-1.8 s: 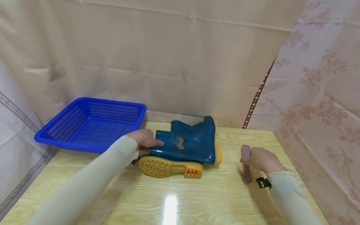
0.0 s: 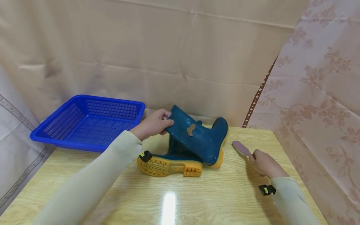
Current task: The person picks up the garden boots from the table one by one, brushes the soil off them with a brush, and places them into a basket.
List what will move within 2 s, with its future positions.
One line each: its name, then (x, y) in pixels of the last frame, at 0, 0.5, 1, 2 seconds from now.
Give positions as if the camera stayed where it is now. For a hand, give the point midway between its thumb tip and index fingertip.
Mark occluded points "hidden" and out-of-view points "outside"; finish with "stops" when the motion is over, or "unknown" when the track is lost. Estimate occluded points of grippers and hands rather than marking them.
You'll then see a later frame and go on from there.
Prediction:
teal rubber boot with yellow sole: (199, 138) (204, 137) (208, 139) (209, 123)
pink cleaning brush: (247, 153) (246, 152) (247, 152) (241, 128)
left hand: (173, 122) (183, 121) (193, 132) (205, 99)
right hand: (251, 160) (250, 157) (251, 156) (244, 137)

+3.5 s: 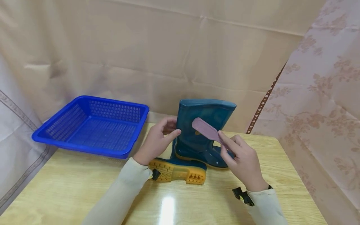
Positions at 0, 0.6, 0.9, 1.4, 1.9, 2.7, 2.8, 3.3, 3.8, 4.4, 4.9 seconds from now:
pink cleaning brush: (213, 134) (213, 139) (215, 139) (215, 138) (216, 138) (213, 140) (210, 145) (217, 140) (220, 136) (213, 138) (216, 132)
left hand: (180, 126) (181, 126) (182, 124) (187, 128) (187, 126) (186, 130) (186, 132) (183, 129) (185, 131) (184, 130) (183, 128)
right hand: (221, 140) (220, 144) (222, 143) (221, 142) (221, 143) (220, 143) (217, 147) (223, 144) (226, 143) (219, 141) (221, 139)

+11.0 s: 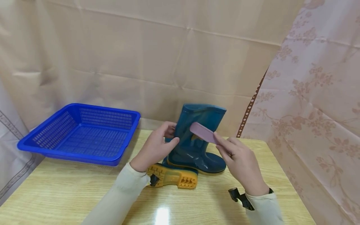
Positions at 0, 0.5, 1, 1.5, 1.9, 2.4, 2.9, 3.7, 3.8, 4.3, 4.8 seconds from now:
left hand: (179, 132) (177, 130) (178, 130) (174, 129) (172, 128) (175, 129) stops

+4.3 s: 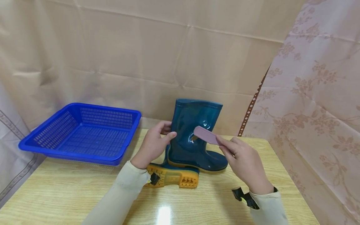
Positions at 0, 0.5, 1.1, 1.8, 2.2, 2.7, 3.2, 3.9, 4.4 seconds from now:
pink cleaning brush: (213, 138) (212, 137) (215, 146) (207, 144) (210, 145) (207, 143) (209, 141) (210, 146) (206, 145)
right hand: (219, 143) (219, 142) (219, 148) (211, 147) (214, 147) (213, 147) (215, 146) (216, 151) (212, 150)

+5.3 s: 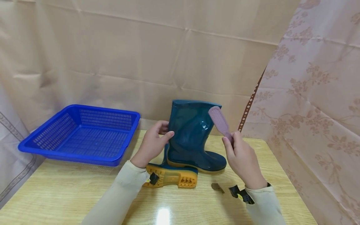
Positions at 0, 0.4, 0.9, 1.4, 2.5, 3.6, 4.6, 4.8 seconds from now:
teal rubber boot with yellow sole: (191, 137) (196, 137) (194, 137) (186, 134) (186, 133) (182, 132) (189, 136) (188, 136)
pink cleaning brush: (223, 126) (241, 123) (246, 121) (236, 124) (213, 134) (218, 128) (212, 128) (212, 129)
left hand: (174, 129) (176, 128) (172, 119) (164, 109) (187, 127) (181, 114) (180, 124) (179, 126)
right hand: (227, 140) (241, 135) (246, 133) (237, 136) (216, 143) (222, 139) (217, 134) (217, 135)

